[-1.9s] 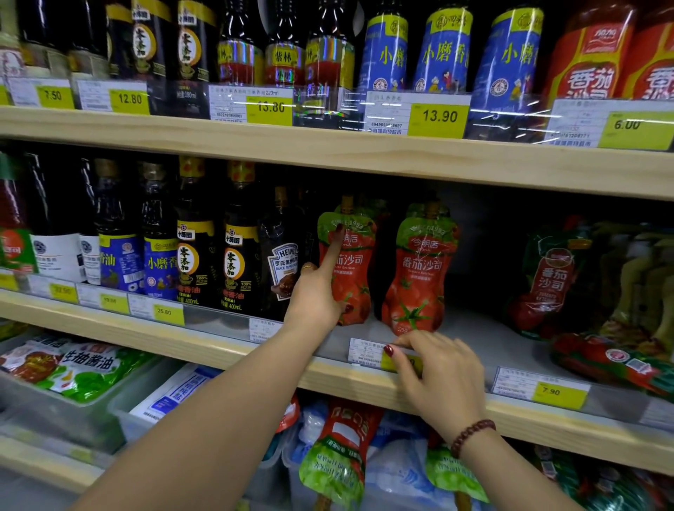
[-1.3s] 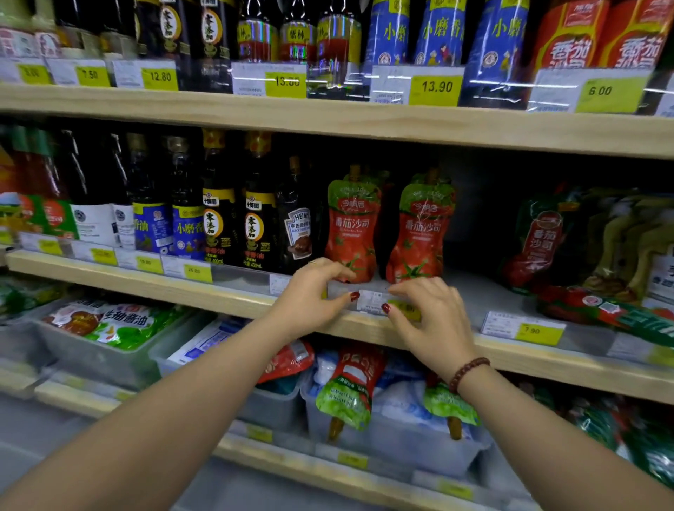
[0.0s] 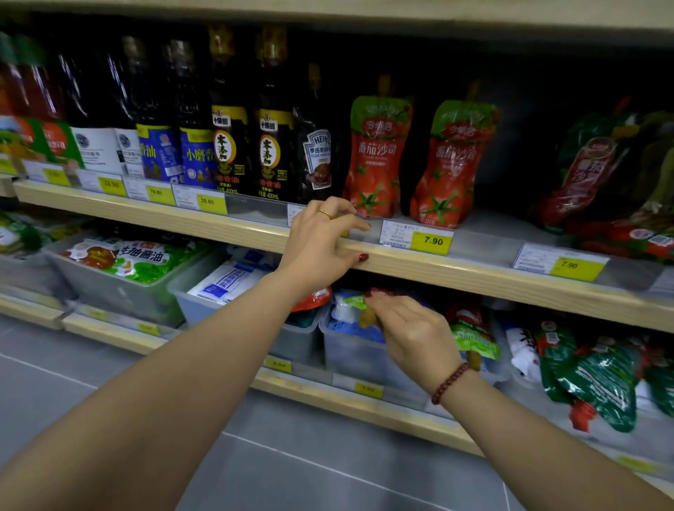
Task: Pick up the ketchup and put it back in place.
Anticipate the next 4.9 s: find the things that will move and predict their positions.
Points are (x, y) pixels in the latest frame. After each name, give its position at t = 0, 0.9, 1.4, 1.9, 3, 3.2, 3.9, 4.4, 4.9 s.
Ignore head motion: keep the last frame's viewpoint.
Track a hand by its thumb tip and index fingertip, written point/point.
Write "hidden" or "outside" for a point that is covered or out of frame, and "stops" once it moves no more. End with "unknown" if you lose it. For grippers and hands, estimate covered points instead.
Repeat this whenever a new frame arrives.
red ketchup pouch with green top: (369, 307) (400, 197) (409, 175) (443, 147) (451, 172) (451, 172) (457, 166) stops
red ketchup pouch with green top: (315, 299) (315, 299) (315, 299) (315, 299) (315, 299) (315, 299) (315, 299) (267, 308) (281, 312)
left hand: (363, 254)/(366, 227) (405, 221)/(398, 194) (415, 193)/(405, 173) (453, 165)/(436, 145) (444, 216)/(434, 182) (443, 215)/(433, 182) (335, 221)/(335, 202) (307, 227)/(312, 203) (307, 228)/(310, 204)
right hand: (389, 317)/(373, 300) (422, 121)/(419, 132) (453, 216)/(463, 223) (451, 227)/(470, 246) (452, 227)/(466, 245) (451, 228)/(465, 246) (376, 226)/(387, 214) (274, 313)/(280, 286) (275, 327)/(266, 297)

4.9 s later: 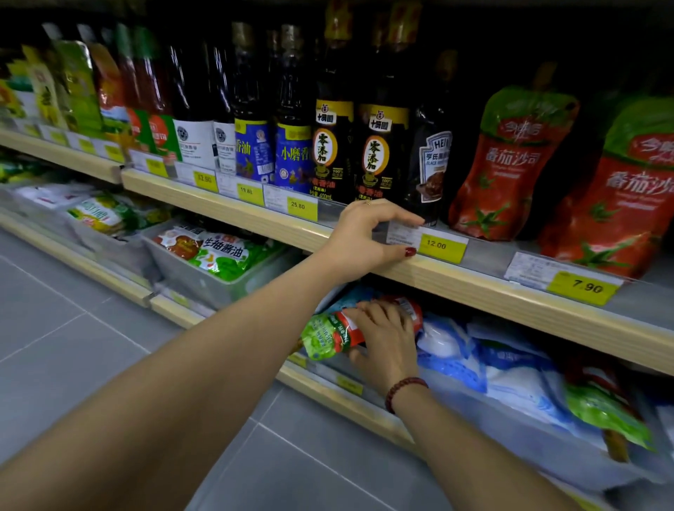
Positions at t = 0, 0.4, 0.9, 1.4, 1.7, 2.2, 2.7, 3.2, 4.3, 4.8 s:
red ketchup pouch with green top: (356, 328) (353, 331) (420, 280) (517, 193) (512, 187) (493, 146) (495, 182) (498, 181) (509, 172) (507, 163)
left hand: (411, 248)/(418, 219) (416, 235)/(419, 217) (414, 163)/(436, 186) (540, 236)/(521, 199) (541, 213)/(523, 189) (505, 180)/(496, 151) (498, 211)/(500, 175) (506, 216)/(484, 116) (501, 226)/(515, 112) (543, 270)/(544, 234)
right hand: (353, 349)/(346, 313) (376, 346)/(359, 316) (433, 273)/(436, 274) (572, 144)/(560, 149) (566, 137)/(556, 140) (559, 273)/(568, 265) (556, 268)/(572, 269) (557, 270)/(572, 269) (556, 271)/(571, 269) (663, 325)/outside

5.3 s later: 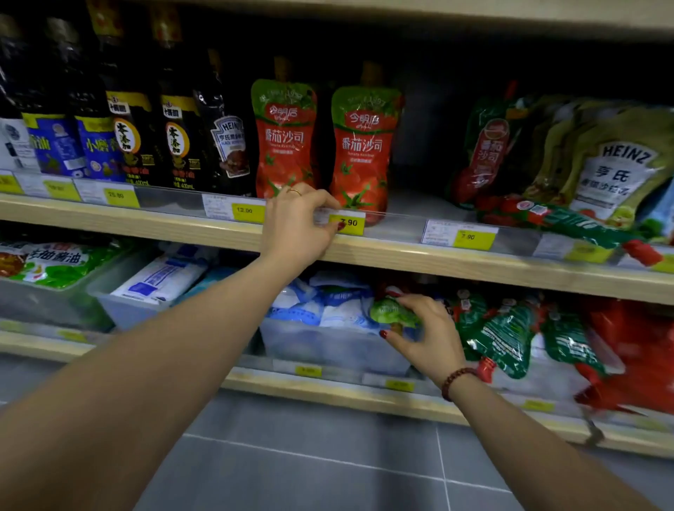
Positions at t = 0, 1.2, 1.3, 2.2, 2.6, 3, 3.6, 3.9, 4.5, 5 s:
red ketchup pouch with green top: (394, 310) (391, 291) (388, 290) (368, 204) (348, 152) (351, 131) (355, 137) (356, 136) (371, 153) (359, 147)
left hand: (339, 221)/(338, 206) (336, 216)/(338, 204) (337, 217)/(339, 205) (365, 239)/(362, 200) (354, 188)/(345, 152) (357, 159)/(348, 131) (358, 166)/(347, 133) (360, 164)/(349, 131) (370, 189)/(361, 150) (355, 196)/(337, 128)
right hand: (385, 333)/(396, 303) (394, 292)/(403, 285) (396, 275)/(405, 270) (386, 74)/(378, 110) (393, 114)/(379, 126) (377, 221)/(394, 220) (376, 230)/(394, 222) (377, 229)/(395, 223) (377, 228)/(394, 223) (362, 204)/(376, 148)

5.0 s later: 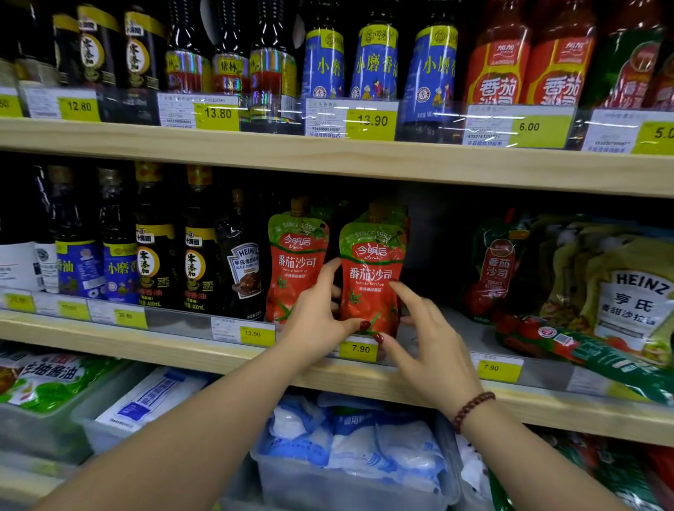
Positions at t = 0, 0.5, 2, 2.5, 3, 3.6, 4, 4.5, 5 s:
dark green ketchup pouch with red cap: (584, 353) (584, 353) (599, 355) (612, 351) (582, 317) (525, 293) (548, 295) (543, 291) (551, 289)
left hand: (367, 321)/(348, 256) (350, 315)/(350, 247) (453, 341)/(444, 332) (512, 337)/(507, 322) (553, 332)/(553, 303) (511, 303)/(511, 287) (527, 338)/(527, 254) (521, 318)/(525, 242) (519, 317)/(535, 245)
right hand: (376, 335)/(388, 282) (363, 314)/(372, 254) (585, 408)/(565, 322) (659, 368)/(604, 330) (590, 298)/(565, 284) (518, 330)/(522, 310) (527, 337)/(537, 315) (540, 356)/(560, 373) (540, 357)/(559, 375)

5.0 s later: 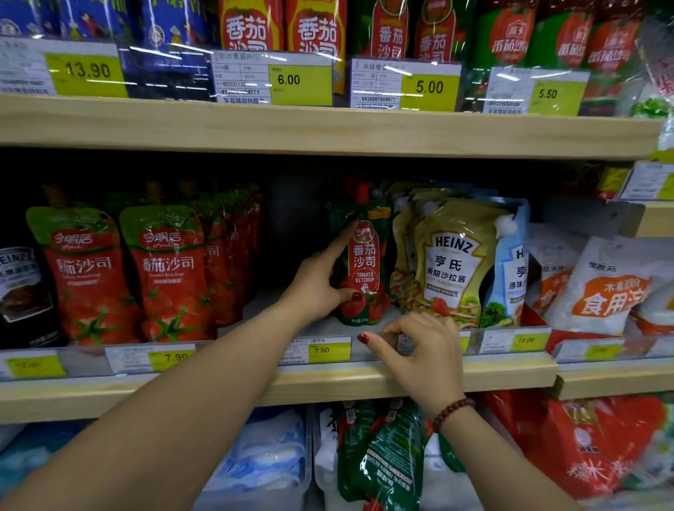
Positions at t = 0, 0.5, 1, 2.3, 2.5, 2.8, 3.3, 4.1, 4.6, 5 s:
dark green ketchup pouch with red cap: (394, 457) (394, 457) (394, 457) (395, 346) (380, 320) (379, 299) (363, 248) (375, 273) stops
left hand: (359, 291)/(357, 217) (352, 319)/(356, 299) (342, 353)/(342, 334) (377, 383)/(376, 325) (369, 371)/(362, 314) (367, 340)/(362, 289) (362, 284)/(340, 238) (373, 315)/(358, 256) (364, 318)/(345, 276) (330, 347)/(331, 335)
right hand: (363, 332)/(385, 345) (375, 334)/(382, 335) outside/(383, 446) (418, 283)/(415, 295) (397, 255)/(393, 267) (396, 230)/(393, 238) (395, 336)/(397, 334) (395, 335)/(401, 338) (394, 336)/(399, 337) (385, 415)/(388, 391)

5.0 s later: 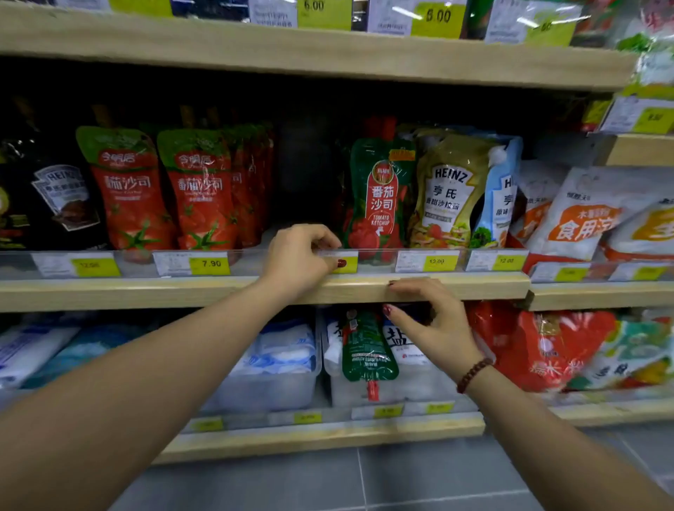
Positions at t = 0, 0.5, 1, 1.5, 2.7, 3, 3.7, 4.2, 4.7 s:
dark green ketchup pouch with red cap: (366, 346) (366, 346) (358, 331) (364, 312) (298, 172) (301, 194) (298, 192) (305, 188) (306, 186)
left hand: (340, 259)/(342, 247) (337, 254)/(340, 245) (341, 253)/(341, 245) (345, 235)/(349, 227) (303, 187)/(293, 150) (303, 211)/(295, 179) (297, 229)/(288, 147) (304, 211)/(299, 148) (304, 216)/(301, 152)
right hand: (385, 306)/(388, 288) (369, 398)/(359, 346) (377, 338)/(366, 332) (376, 257)/(370, 254) (324, 255)/(326, 248) (325, 257)/(326, 252) stops

